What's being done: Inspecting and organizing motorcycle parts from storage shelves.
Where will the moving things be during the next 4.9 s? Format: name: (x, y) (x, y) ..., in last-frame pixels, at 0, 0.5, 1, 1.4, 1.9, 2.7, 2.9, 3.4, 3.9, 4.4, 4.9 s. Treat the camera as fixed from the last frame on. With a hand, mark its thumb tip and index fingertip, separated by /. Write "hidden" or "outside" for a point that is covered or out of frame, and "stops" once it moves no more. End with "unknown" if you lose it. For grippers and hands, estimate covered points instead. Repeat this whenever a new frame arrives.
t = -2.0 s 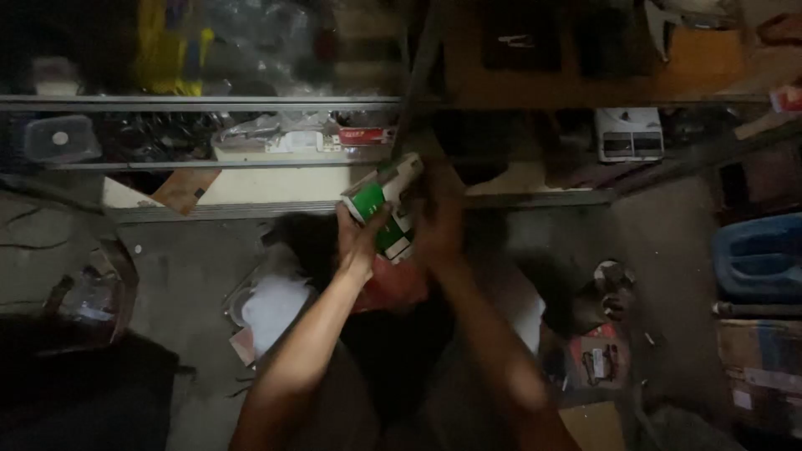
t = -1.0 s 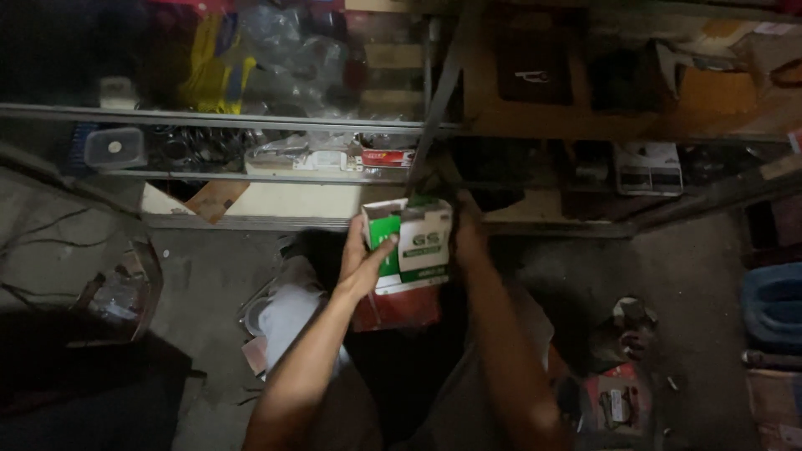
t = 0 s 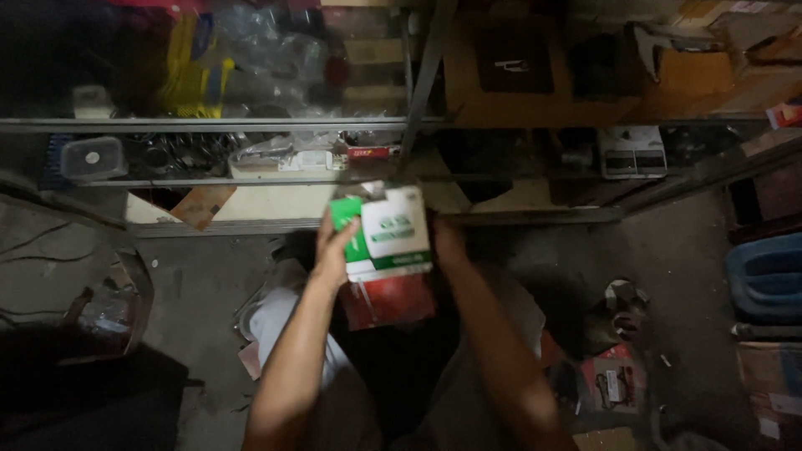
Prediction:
green and white GS battery box: (382, 232) (385, 231) (379, 231) (371, 219) (392, 233) (395, 243) (391, 244) (362, 227) (367, 203) (381, 215) (378, 224)
dark wiping cloth: (431, 223) (425, 234) (413, 253) (410, 220) (425, 220) (420, 222) (410, 223) (395, 216) (409, 254) stops
left hand: (359, 224)/(337, 204) (366, 212)/(362, 202) (398, 245)/(334, 197) (366, 224)/(331, 192) (379, 237)/(367, 202) (391, 242)/(365, 204) (392, 242)/(371, 203) (350, 237)/(374, 214) (380, 230)/(326, 173) (403, 248)/(339, 197) (398, 249)/(350, 200)
right hand: (441, 216)/(422, 225) (435, 215)/(425, 209) (414, 226)/(412, 209) (407, 225)/(405, 208) (429, 229)/(415, 227) (432, 212)/(417, 192) (414, 215)/(411, 187) (404, 203)/(391, 196) (407, 215)/(385, 207) (424, 228)/(426, 207) (424, 220)/(419, 210)

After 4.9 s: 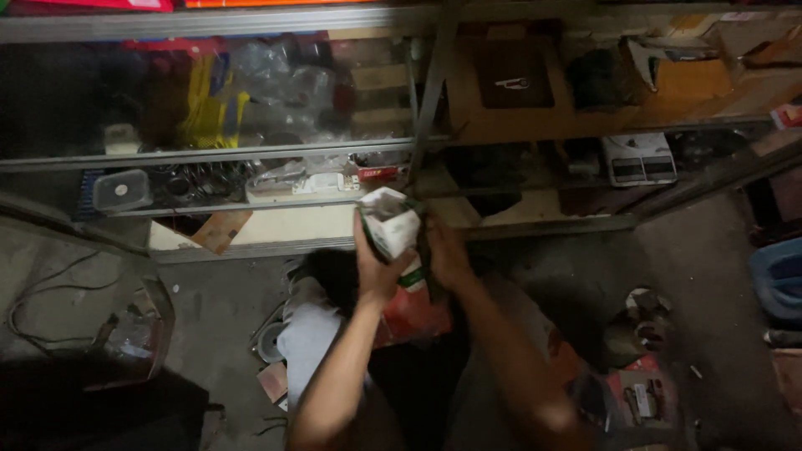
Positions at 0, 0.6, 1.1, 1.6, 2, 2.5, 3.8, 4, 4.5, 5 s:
green and white GS battery box: (391, 232) (406, 254) (392, 231) (398, 226) (395, 230) (419, 251) (386, 236) (382, 232) (392, 248) (409, 261)
dark wiping cloth: (426, 257) (435, 241) (418, 248) (429, 259) (426, 260) (464, 254) (435, 240) (416, 258) (421, 242) (438, 252)
left hand: (413, 254)/(362, 210) (393, 261)/(389, 217) (393, 236)/(366, 222) (388, 239)/(360, 212) (390, 239)/(368, 215) (403, 256)/(385, 219) (357, 235)/(364, 223) (364, 230)/(336, 213) (392, 264)/(358, 208) (409, 277)/(380, 212)
right hand: (436, 225)/(430, 215) (436, 209)/(415, 214) (428, 213)/(430, 203) (448, 217)/(431, 206) (446, 224)/(431, 215) (465, 208)/(443, 214) (442, 215)/(416, 219) (424, 228)/(420, 219) (410, 223)/(385, 237) (440, 220)/(429, 218)

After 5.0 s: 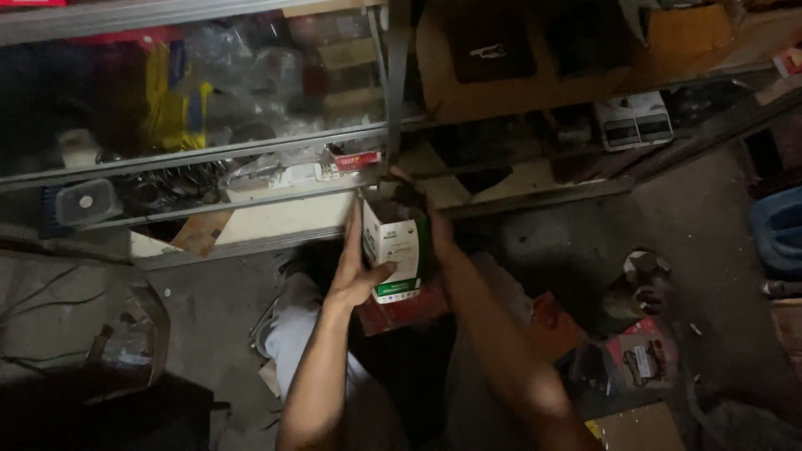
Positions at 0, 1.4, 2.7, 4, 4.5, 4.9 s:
green and white GS battery box: (392, 246) (349, 224) (366, 219) (347, 213) stops
dark wiping cloth: (424, 232) (393, 219) (412, 230) (406, 214) (404, 189) (382, 270)
left hand: (391, 265)/(353, 200) (351, 233)/(328, 219) (364, 232)/(346, 217) (325, 230)/(333, 210) (330, 240)/(334, 222) (332, 239)/(325, 221)
right hand: (422, 199)/(410, 197) (399, 187)/(395, 186) (425, 198)/(424, 185) (409, 194)/(378, 189) (415, 211)/(386, 201) (391, 236)/(370, 232)

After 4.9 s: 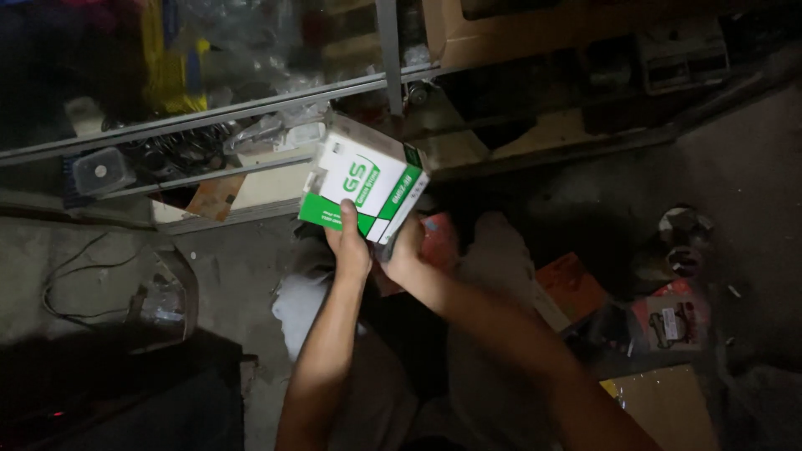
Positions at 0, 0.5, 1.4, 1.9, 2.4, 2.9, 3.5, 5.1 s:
green and white GS battery box: (363, 180) (387, 174) (325, 146) (331, 153) (375, 175) (374, 179) (395, 204) (392, 200)
dark wiping cloth: (399, 236) (420, 231) (373, 195) (413, 161) (437, 173) (417, 202) (426, 174) (424, 178)
left hand: (345, 204)/(339, 185) (385, 205)/(379, 194) (330, 170)/(285, 169) (333, 171)/(294, 166) (366, 198)/(350, 185) (381, 209)/(320, 158) (389, 218)/(375, 166) (379, 199)/(377, 169)
right hand: (408, 200)/(387, 197) (397, 224)/(394, 199) (365, 220)/(366, 203) (409, 176)/(425, 159) (439, 148)/(410, 154) (419, 174)/(405, 176) (437, 156)/(400, 170) (423, 183)/(390, 194)

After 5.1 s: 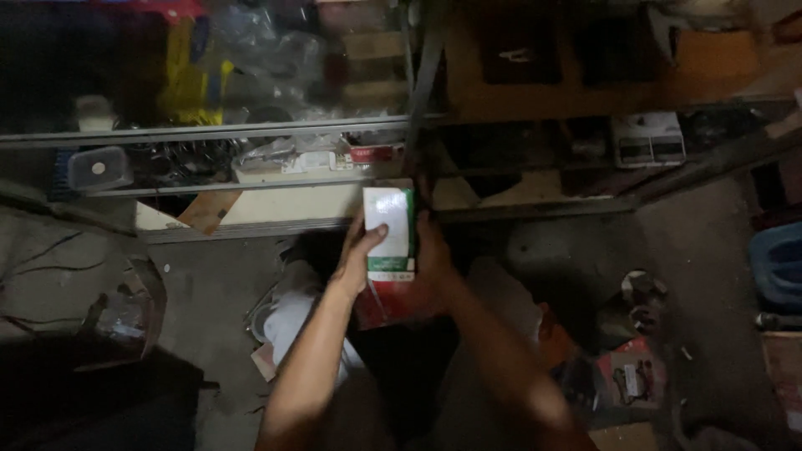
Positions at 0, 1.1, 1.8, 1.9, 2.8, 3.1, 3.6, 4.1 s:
green and white GS battery box: (390, 229) (385, 223) (360, 213) (372, 222) (399, 243) (399, 239) (381, 235) (377, 224)
dark wiping cloth: (421, 213) (418, 214) (388, 232) (396, 236) (430, 228) (429, 209) (410, 209) (395, 239)
left hand: (379, 226)/(379, 199) (375, 221)/(376, 194) (358, 216)/(360, 192) (367, 220)/(366, 193) (394, 259)/(378, 198) (392, 251)/(374, 193) (376, 245)/(361, 193) (384, 233)/(355, 187)
right hand: (420, 217)/(387, 224) (439, 218)/(395, 214) (392, 254)/(379, 214) (422, 216)/(397, 197) (422, 228)/(404, 227) (415, 220)/(402, 215) (409, 208)/(391, 203) (403, 220)/(408, 196)

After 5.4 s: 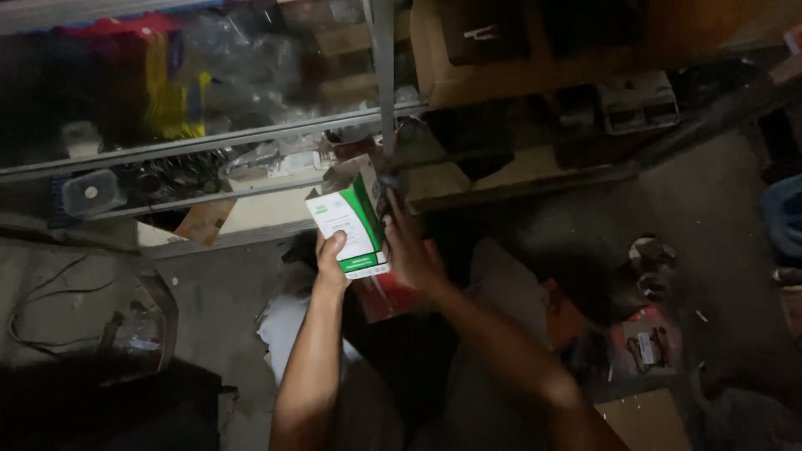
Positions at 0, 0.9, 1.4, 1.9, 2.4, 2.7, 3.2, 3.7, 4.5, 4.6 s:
green and white GS battery box: (350, 222) (376, 208) (380, 218) (384, 217) (369, 225) (394, 237) (381, 233) (396, 242) (372, 236) (374, 238)
dark wiping cloth: (388, 198) (414, 218) (430, 215) (429, 226) (425, 252) (416, 202) (403, 233) (415, 199) (402, 224) (406, 217)
left hand: (341, 236)/(351, 203) (353, 203)/(342, 190) (351, 210)/(351, 200) (362, 211)/(353, 193) (327, 208)/(348, 205) (364, 215)/(358, 197) (387, 231)/(348, 189) (397, 256)/(375, 187) (375, 250)/(356, 185) (371, 253)/(360, 187)
right hand: (391, 221)/(393, 192) (420, 198)/(414, 197) (432, 204)/(422, 206) (443, 198)/(431, 200) (429, 216)/(403, 224) (418, 211)/(400, 218) (416, 210)/(393, 213) (429, 203)/(404, 196) (407, 231)/(406, 233) (410, 226)/(404, 225)

